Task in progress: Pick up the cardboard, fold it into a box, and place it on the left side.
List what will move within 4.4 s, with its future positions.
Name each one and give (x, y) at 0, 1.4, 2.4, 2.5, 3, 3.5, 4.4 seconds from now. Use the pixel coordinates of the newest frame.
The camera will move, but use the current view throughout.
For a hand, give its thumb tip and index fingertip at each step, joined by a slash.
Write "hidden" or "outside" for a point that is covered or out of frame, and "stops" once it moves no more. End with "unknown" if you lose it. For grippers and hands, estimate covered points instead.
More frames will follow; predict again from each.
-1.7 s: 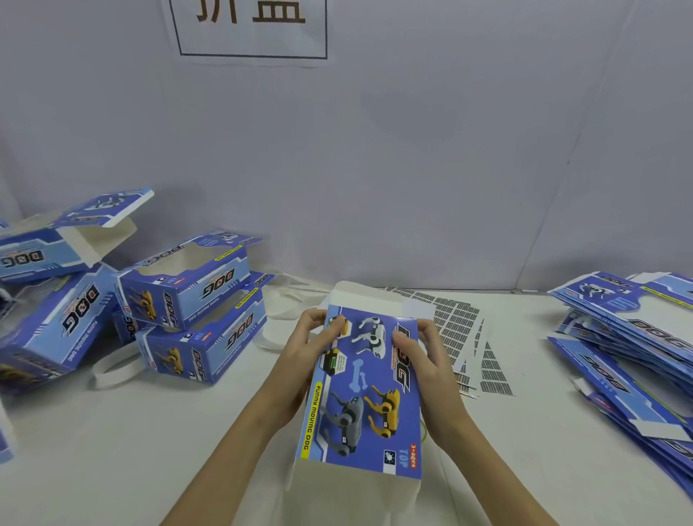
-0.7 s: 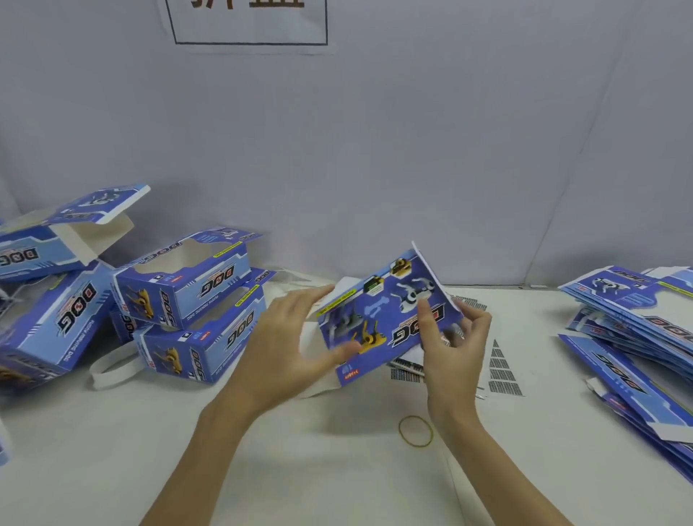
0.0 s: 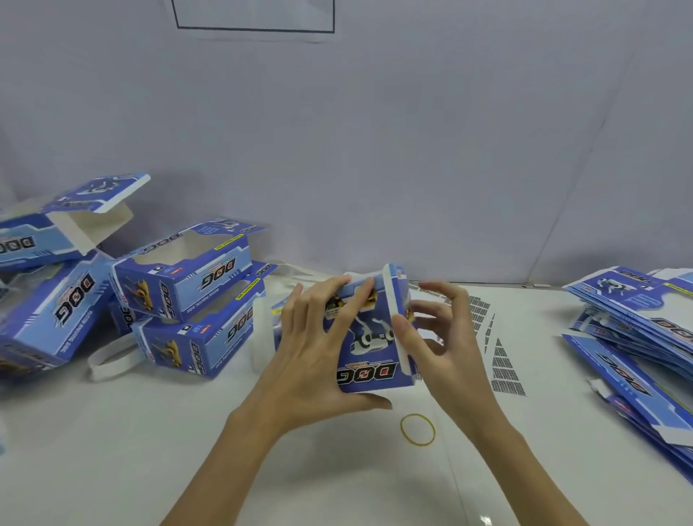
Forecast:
blue DOG toy box: (346, 331) (357, 314) (360, 340) (358, 338) (355, 332) (366, 369) (361, 385)
left hand: (396, 394)/(363, 280) (400, 370)/(371, 271) (338, 352)/(333, 288) (346, 332)/(329, 282) (328, 299)/(337, 260) (339, 296)/(333, 276) (317, 292)/(331, 291)
right hand: (397, 313)/(417, 289) (376, 335)/(417, 272) (382, 332)/(412, 277) (380, 329)/(409, 278) (341, 355)/(391, 280) (397, 326)/(415, 270) (410, 313)/(397, 298)

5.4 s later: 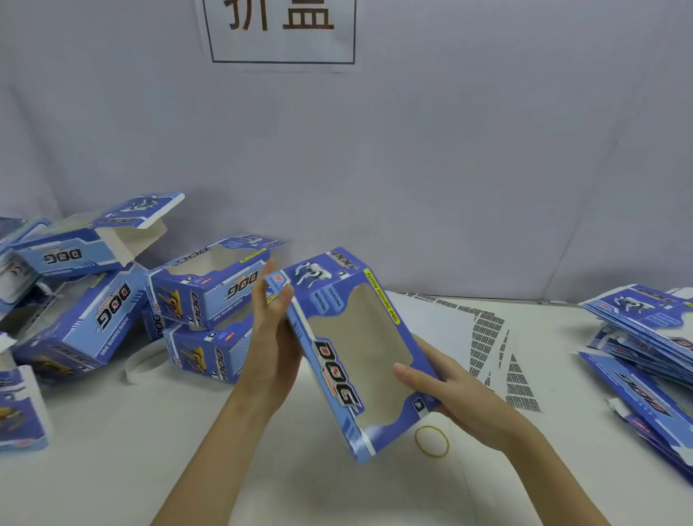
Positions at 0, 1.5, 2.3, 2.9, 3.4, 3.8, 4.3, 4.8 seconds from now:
blue DOG toy box: (352, 352) (192, 240) stops
blue DOG toy box: (652, 317) (652, 317) outside (468, 334) (428, 325) (432, 316) (423, 316) (430, 331)
left hand: (299, 288)/(289, 263) (299, 324)/(320, 339) (321, 323)/(341, 343) (322, 321)/(340, 342) (375, 336)/(370, 337) (379, 339)/(349, 290) (359, 325)/(352, 307) (454, 406)/(447, 387)
right hand: (392, 361)/(382, 325) (414, 332)/(398, 315) (638, 369)/(634, 357) (478, 357)/(464, 341) (450, 350)/(426, 323) (457, 333)/(452, 319) (436, 340)/(457, 319) (433, 356)/(421, 344)

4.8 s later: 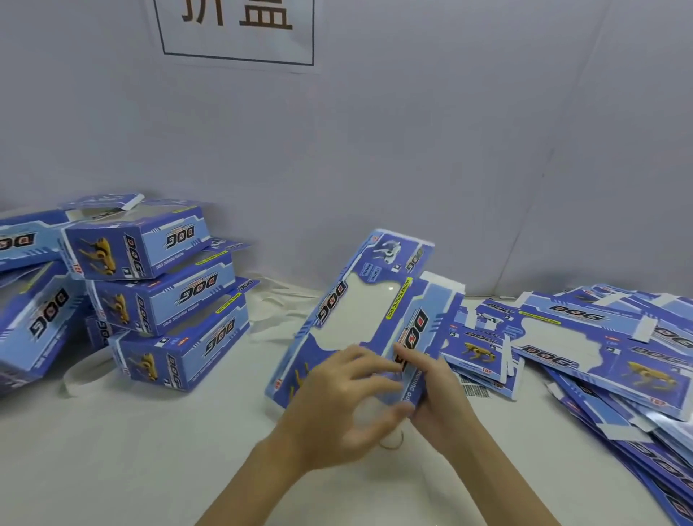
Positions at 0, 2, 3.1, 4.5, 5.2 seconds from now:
blue DOG toy box: (368, 323) (386, 325) (348, 385) (356, 328) (333, 349)
left hand: (408, 397)/(403, 380) (373, 325)/(361, 305) (340, 340)/(330, 318) (368, 381)/(341, 289) (374, 395)/(356, 302)
right hand: (390, 351)/(380, 340) (432, 326)/(375, 319) (372, 341)/(383, 312) (428, 329)/(409, 336) (391, 331)/(399, 299)

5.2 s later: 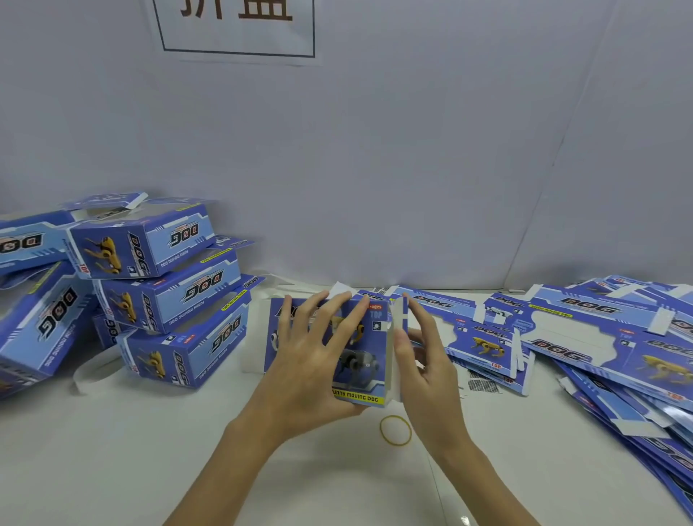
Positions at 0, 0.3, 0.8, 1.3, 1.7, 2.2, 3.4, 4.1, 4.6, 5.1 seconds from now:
blue DOG toy box: (336, 347) (334, 349) (329, 348) (338, 359) (353, 338) (327, 336) (361, 342) (363, 381) (357, 374) (366, 319)
left hand: (381, 391)/(361, 298) (390, 393)/(367, 300) (393, 390)/(366, 300) (397, 397)/(381, 312) (402, 386)/(391, 308) (323, 331)/(285, 295) (327, 315)/(330, 278) (336, 315)/(324, 302) (316, 305)/(327, 299) (399, 387)/(360, 293)
right hand: (397, 326)/(405, 294) (401, 330)/(409, 288) (398, 332)/(400, 295) (384, 346)/(409, 294) (372, 348)/(429, 285) (326, 406)/(325, 351) (329, 377)/(388, 299) (381, 343)/(402, 299) (378, 343)/(390, 307) (413, 324)/(428, 325)

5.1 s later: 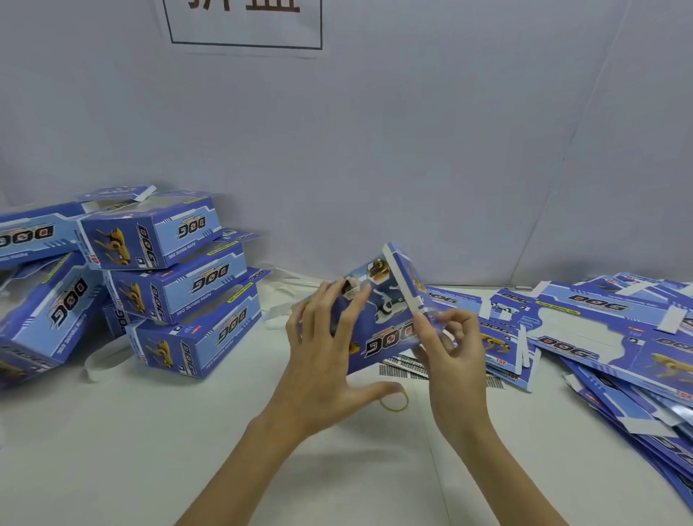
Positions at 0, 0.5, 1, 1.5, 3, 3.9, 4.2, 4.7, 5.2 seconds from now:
blue DOG toy box: (370, 312) (312, 334) (319, 353) (331, 354) (322, 350) (381, 316) (337, 336) (359, 388) (349, 406)
left hand: (403, 379)/(364, 286) (356, 394)/(339, 283) (388, 402)/(366, 288) (397, 407)/(376, 296) (392, 388)/(368, 291) (349, 357)/(351, 291) (333, 314)/(314, 299) (312, 360)/(328, 361) (307, 369)/(330, 363)
right hand: (417, 318)/(432, 319) (356, 369)/(370, 323) (379, 337)/(381, 292) (397, 330)/(394, 300) (384, 337)/(384, 298) (382, 344)/(424, 288) (336, 388)/(334, 334) (409, 341)/(392, 349) (413, 361)/(393, 376)

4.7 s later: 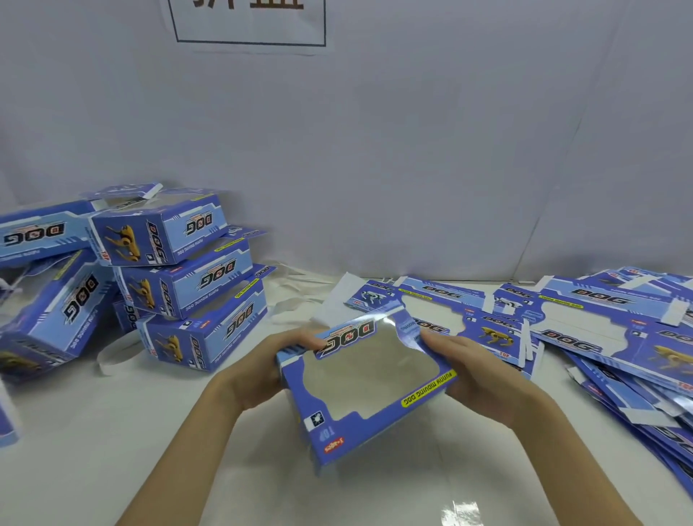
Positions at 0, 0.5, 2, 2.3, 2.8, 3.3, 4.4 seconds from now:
blue DOG toy box: (366, 380) (356, 397) (347, 317) (353, 301) (59, 93) hidden hidden
flat blue DOG box cardboard: (442, 316) (442, 316) (442, 316) (442, 316) (442, 316) (445, 313) (353, 294)
left hand: (320, 352)/(336, 354) (315, 361)/(337, 356) (330, 308)/(324, 279) (312, 284)/(318, 282) (277, 313)/(302, 329) (302, 320)/(317, 337) (318, 309)/(295, 283)
right hand: (414, 334)/(397, 342) (418, 353)/(399, 369) (355, 347)/(370, 310) (348, 359)/(394, 295) (214, 156)/(193, 153) (401, 323)/(400, 295) (395, 313)/(383, 307)

